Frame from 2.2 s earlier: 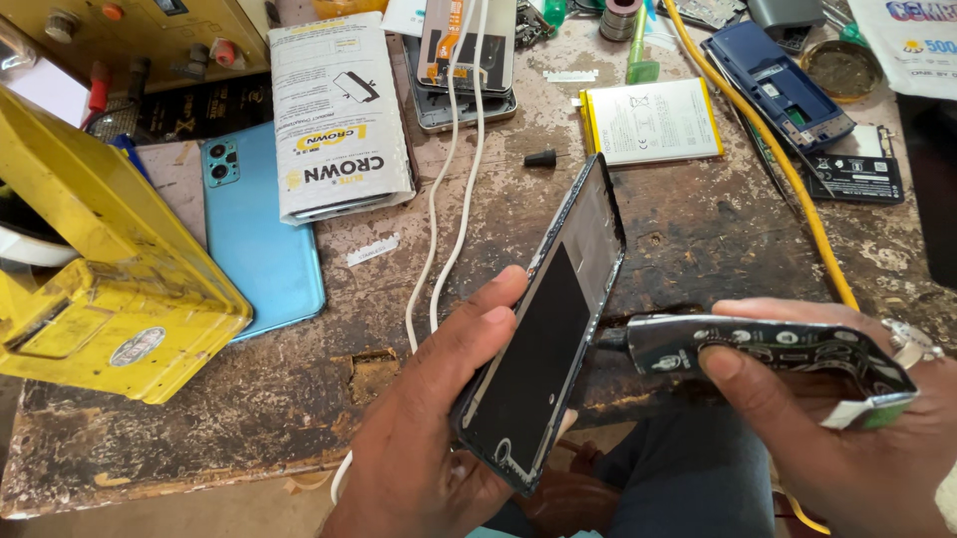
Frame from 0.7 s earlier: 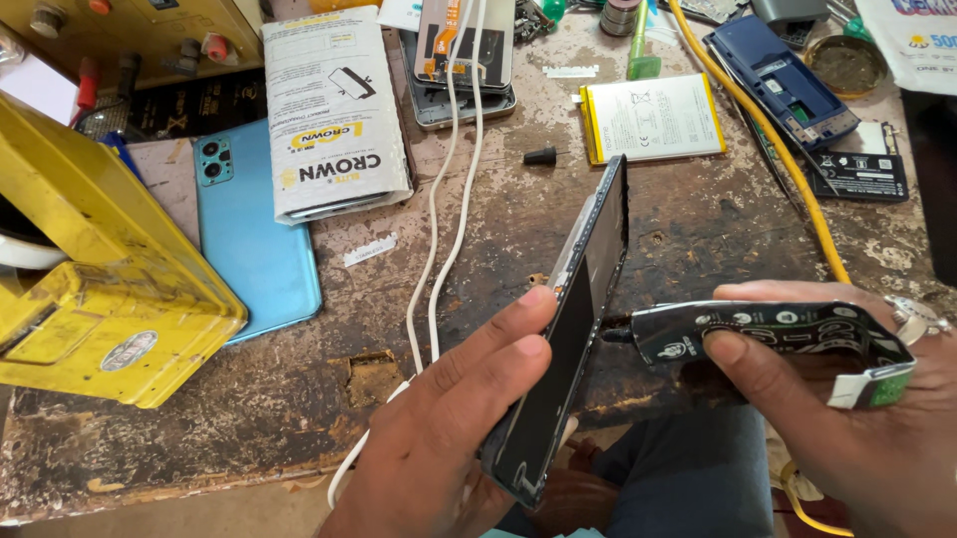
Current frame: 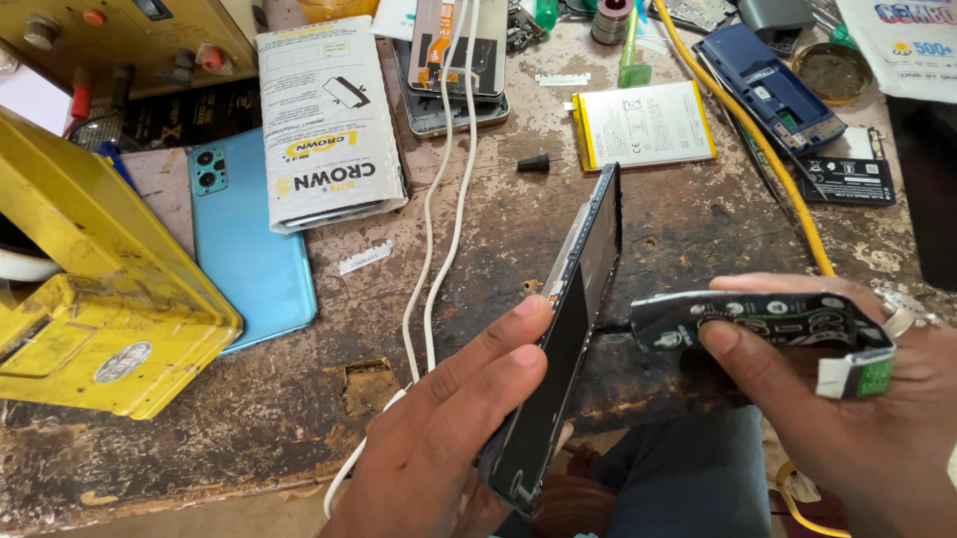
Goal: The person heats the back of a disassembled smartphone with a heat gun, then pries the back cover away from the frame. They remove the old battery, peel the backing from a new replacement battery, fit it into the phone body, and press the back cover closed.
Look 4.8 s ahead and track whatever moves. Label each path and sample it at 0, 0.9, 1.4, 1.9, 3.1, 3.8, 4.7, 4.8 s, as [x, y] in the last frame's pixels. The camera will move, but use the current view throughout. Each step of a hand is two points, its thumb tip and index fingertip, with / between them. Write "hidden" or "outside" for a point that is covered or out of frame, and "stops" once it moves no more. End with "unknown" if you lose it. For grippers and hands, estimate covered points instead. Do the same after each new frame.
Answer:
black phone frame: [562, 336] [558, 339] [555, 339] [557, 339] [555, 341] [525, 329] stops
black glue tube: [760, 326] [750, 306] [756, 301] [753, 300] [748, 288] [815, 342] [771, 384] [767, 389]
left hand: [549, 451]/[541, 359] [553, 435]/[533, 347] [544, 441]/[518, 358] [518, 445]/[515, 366] [517, 460]/[514, 361] [451, 379]/[468, 318] [565, 405]/[474, 306] [563, 408]/[472, 308]
right hand: [722, 334]/[731, 296] [717, 318]/[728, 278] [720, 308]/[733, 269] [720, 312]/[733, 283] [724, 298]/[738, 287] [795, 376]/[812, 332] [727, 379]/[743, 336] [720, 383]/[739, 341]

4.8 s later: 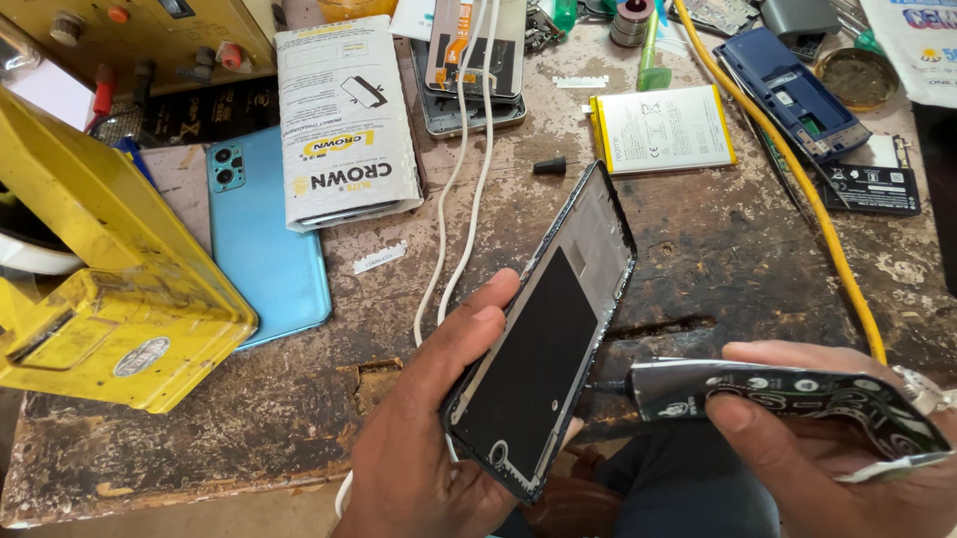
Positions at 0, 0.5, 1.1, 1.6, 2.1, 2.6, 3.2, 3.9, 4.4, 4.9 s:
black glue tube: [781, 398] [786, 382] [766, 445] [773, 433] [772, 433] [768, 431] [802, 376] [785, 386] [861, 295] [821, 323]
left hand: [574, 412]/[485, 311] [578, 416]/[481, 306] [581, 416]/[485, 303] [585, 411]/[480, 302] [582, 409]/[482, 304] [582, 409]/[483, 304] [583, 418]/[458, 290] [584, 420]/[459, 289] [471, 412]/[429, 240] [432, 311]/[489, 264]
right hand: [732, 391]/[753, 348] [748, 396]/[770, 349] [727, 432]/[746, 393] [731, 426]/[751, 389] [731, 425]/[752, 386] [729, 417]/[751, 382] [761, 380]/[791, 339] [748, 400]/[771, 359] [877, 324]/[880, 298] [797, 330]/[819, 281]

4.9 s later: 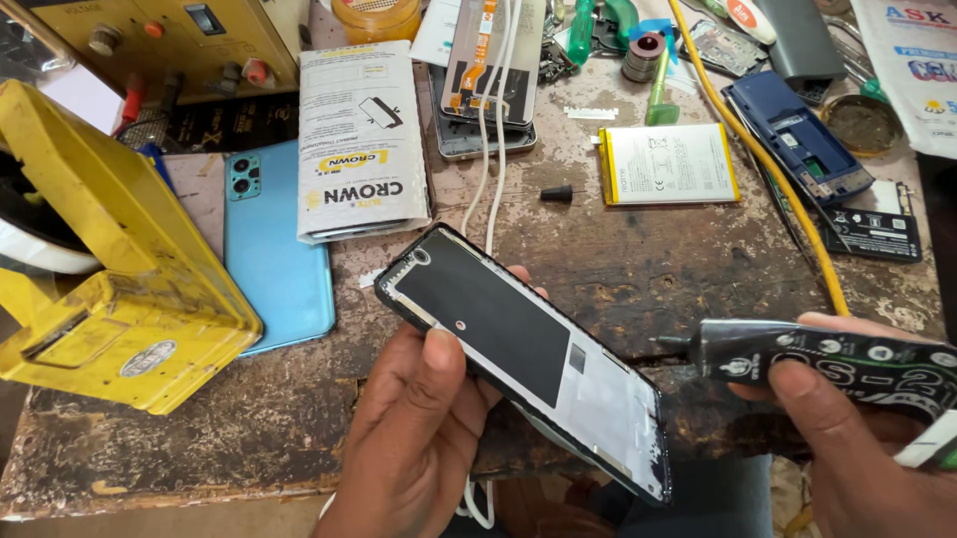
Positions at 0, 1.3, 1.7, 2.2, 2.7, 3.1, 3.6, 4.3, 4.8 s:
black phone frame: [531, 359] [489, 361] [502, 359] [489, 365] [503, 355] [623, 291] [666, 273] [679, 313] [679, 313]
black glue tube: [822, 362] [817, 392] [819, 367] [814, 349] [853, 273] [920, 255] [850, 254] [509, 180] [585, 163]
small black glue cap: [556, 194] [556, 194] [556, 194] [556, 194] [556, 194] [556, 194] [556, 194] [556, 194] outside
left hand: [433, 328]/[493, 284] [374, 268]/[508, 258] [408, 251]/[522, 257] [387, 253]/[522, 252] [398, 266]/[504, 247] [574, 278]/[500, 175] [618, 347]/[538, 211] [419, 91]/[487, 87] [649, 196]/[619, 119]
right hand: [798, 367]/[822, 319] [793, 398]/[806, 359] [799, 380]/[802, 339] [781, 349]/[789, 315] [900, 283]/[901, 215] outside [945, 285]/outside [630, 168]/[621, 152] [752, 50]/outside

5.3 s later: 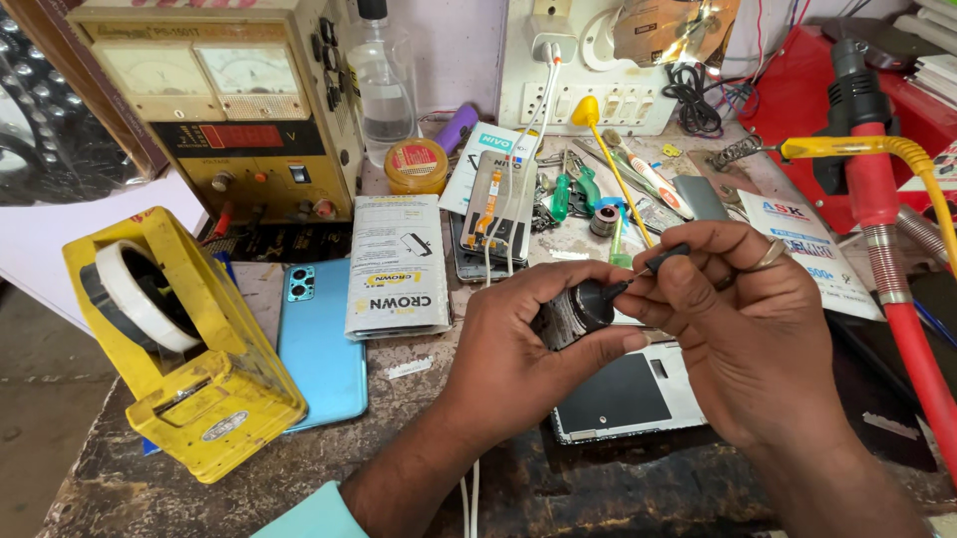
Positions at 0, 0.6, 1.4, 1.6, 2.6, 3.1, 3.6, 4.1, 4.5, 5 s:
black glue tube: [576, 311] [575, 313] [571, 317] [586, 332] [646, 214] [679, 149] stops
small black glue cap: [667, 259] [665, 261] [619, 298] [622, 320] hidden hidden hidden hidden hidden hidden
NIVO replacement screen with orange flex cable: [501, 205] [501, 205] [501, 205] [501, 205] [501, 205] [501, 205] [495, 206] [442, 118] [702, 292] [726, 434]
left hand: [636, 347]/[615, 277] [634, 344]/[612, 275] [623, 345]/[574, 259] [616, 359]/[593, 304] [621, 383]/[624, 356] [462, 214]/[430, 185] [477, 237]/[434, 191] [426, 149]/[426, 142] [642, 339]/[640, 312] [717, 343]/[734, 286]
right hand: [679, 265]/[672, 245] [677, 268]/[670, 244] [640, 301]/[623, 282] [645, 324]/[649, 326] [641, 363]/[642, 394] [723, 203]/[735, 197] [765, 447]/[749, 418] [723, 470]/[714, 440] [715, 313]/[713, 260] [682, 465]/[707, 378]

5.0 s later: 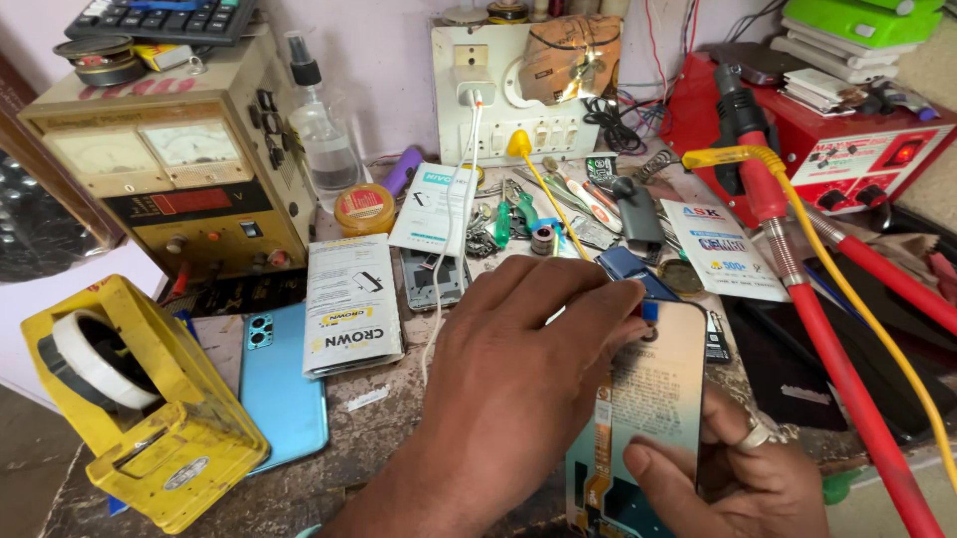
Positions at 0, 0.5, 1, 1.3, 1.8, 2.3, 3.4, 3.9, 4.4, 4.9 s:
NIVO replacement screen with orange flex cable: [646, 418] [658, 423] [682, 411] [692, 416] [687, 409] [730, 420] [798, 376] [764, 430] [822, 396] [765, 356]
left hand: [631, 338]/[634, 287] [635, 348]/[631, 309] [650, 340]/[640, 313] [670, 351]/[654, 318] [656, 344]/[644, 332] [444, 366]/[447, 362] outside [711, 480]/[690, 407] [637, 512]/[602, 432] [535, 462]/[484, 328]
right hand: [638, 459]/[650, 373] [631, 470]/[648, 402] [640, 452]/[665, 385] [646, 448]/[687, 375] [652, 465]/[672, 397] [774, 409]/[748, 367] [881, 369]/[768, 272] [802, 527]/[723, 373] [872, 437]/[788, 301] [853, 321]/[740, 291]

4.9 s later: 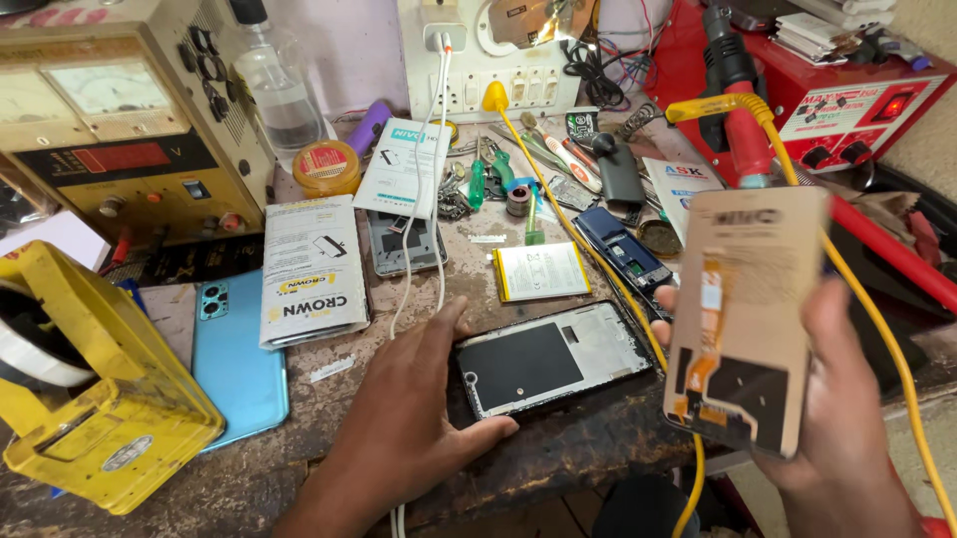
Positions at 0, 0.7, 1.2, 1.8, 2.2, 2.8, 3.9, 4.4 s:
black phone frame: [550, 360] [447, 321] [521, 300] [607, 278] [600, 293] [606, 268] [602, 264] [553, 280]
NIVO replacement screen with orange flex cable: [743, 318] [570, 277] [522, 250] stops
left hand: [510, 428]/[459, 294] [411, 257]/[366, 217] [523, 198]/[424, 188] [558, 279]/[533, 258] [561, 287]/[555, 299] [618, 358]/[619, 333] [579, 319]/[555, 283] [522, 317]/[531, 305]
right hand: [832, 281]/[719, 253] [554, 246]/[561, 227] [652, 334]/[572, 291] [685, 405]/[608, 305] [668, 431]/[627, 299] [683, 375]/[615, 328] [611, 387]/[673, 280] [566, 405]/[683, 283]

